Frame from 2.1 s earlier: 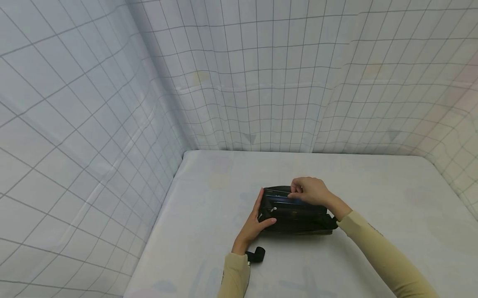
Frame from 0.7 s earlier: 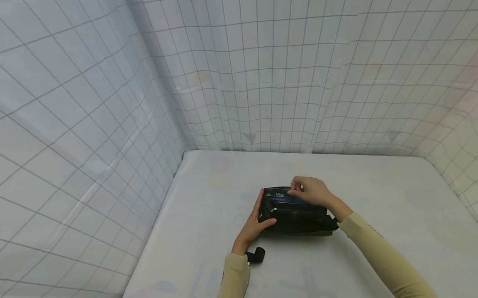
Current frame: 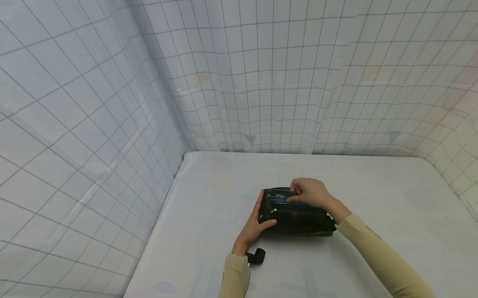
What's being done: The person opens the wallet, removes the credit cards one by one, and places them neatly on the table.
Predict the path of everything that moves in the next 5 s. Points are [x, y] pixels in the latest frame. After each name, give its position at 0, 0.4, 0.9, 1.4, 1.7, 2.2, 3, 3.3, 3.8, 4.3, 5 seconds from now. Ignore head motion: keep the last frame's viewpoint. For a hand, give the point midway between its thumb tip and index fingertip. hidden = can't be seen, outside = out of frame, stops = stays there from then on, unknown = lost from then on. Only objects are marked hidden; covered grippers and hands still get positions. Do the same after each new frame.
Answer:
black VIP card: [282, 197] [282, 196] [282, 195] [282, 193] [282, 191] [282, 188] [288, 181] [291, 179] [298, 178] [307, 177] [320, 177]
right hand: [283, 198] [283, 196] [283, 195] [283, 192] [284, 189] [285, 186] [291, 179] [294, 178] [301, 176] [311, 175] [323, 175]

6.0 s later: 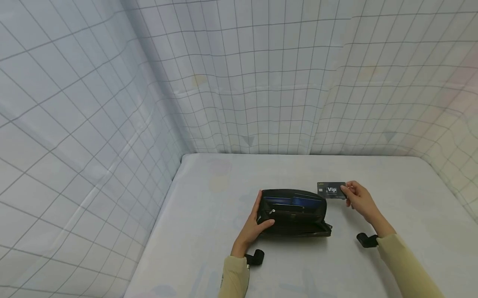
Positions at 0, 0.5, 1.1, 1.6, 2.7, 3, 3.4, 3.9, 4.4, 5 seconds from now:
black VIP card: [332, 190] [335, 194] [337, 198] [338, 200] stops
right hand: [334, 188] [337, 192] [339, 194] [340, 197] [342, 200] stops

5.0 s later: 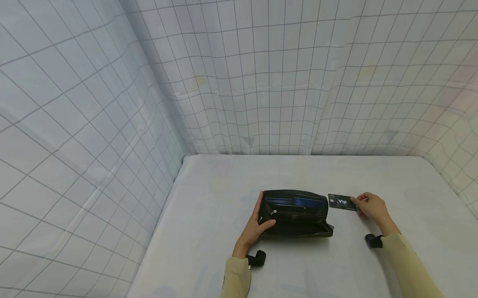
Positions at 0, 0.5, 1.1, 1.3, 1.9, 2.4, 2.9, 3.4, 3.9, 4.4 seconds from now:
right hand: [346, 201] [346, 201] [342, 198] [332, 192] [307, 200] [303, 198] [302, 197] [301, 195] [301, 197] [310, 199]

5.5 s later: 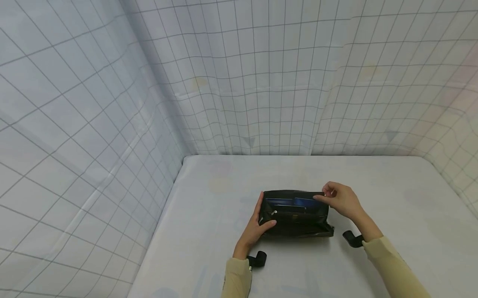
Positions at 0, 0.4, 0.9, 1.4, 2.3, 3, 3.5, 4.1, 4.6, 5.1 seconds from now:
plain black card: [309, 195] [310, 194] [309, 193] [309, 192] [310, 191] [312, 188] [314, 187] [319, 184] [325, 183] [331, 183]
right hand: [311, 197] [313, 197] [313, 194] [312, 193] [313, 192] [315, 186] [317, 185] [323, 183] [328, 182] [334, 182]

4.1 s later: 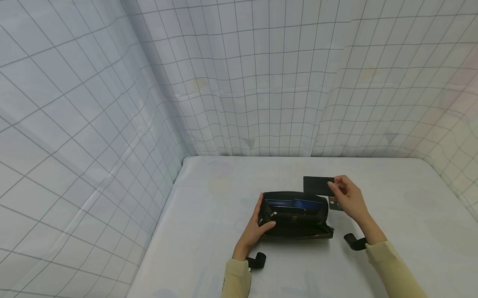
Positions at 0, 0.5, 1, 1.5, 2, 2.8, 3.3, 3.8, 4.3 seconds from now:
plain black card: [319, 185] [324, 184] [331, 185] [338, 185] [349, 188] [363, 195] [370, 199] [373, 203] [373, 204]
right hand: [322, 184] [328, 184] [334, 183] [341, 184] [353, 188] [368, 194] [374, 196] [376, 199] [377, 201]

